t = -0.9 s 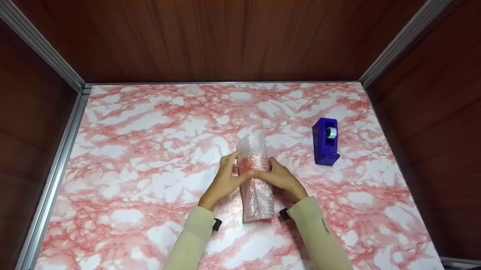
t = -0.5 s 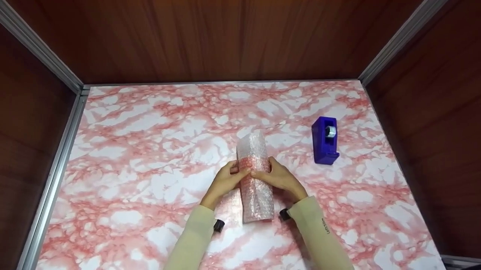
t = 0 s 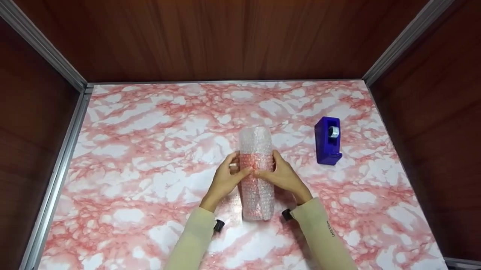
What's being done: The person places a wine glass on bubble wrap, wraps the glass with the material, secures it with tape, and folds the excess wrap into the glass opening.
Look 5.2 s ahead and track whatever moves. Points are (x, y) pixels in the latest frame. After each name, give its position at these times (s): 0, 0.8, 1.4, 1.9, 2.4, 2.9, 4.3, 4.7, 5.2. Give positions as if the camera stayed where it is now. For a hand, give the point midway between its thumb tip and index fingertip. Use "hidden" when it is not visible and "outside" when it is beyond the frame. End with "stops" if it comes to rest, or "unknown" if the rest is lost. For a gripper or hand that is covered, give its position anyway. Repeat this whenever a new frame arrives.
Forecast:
red glass wrapped in bubble wrap: (256, 172) (262, 164) stops
left hand: (250, 157) (254, 163) (258, 169) (260, 170) (261, 171) (261, 173) (262, 176) (261, 180) (264, 177)
right hand: (263, 158) (271, 162) (280, 169) (275, 170) (274, 174) (271, 172) (268, 175) (268, 173) (266, 176)

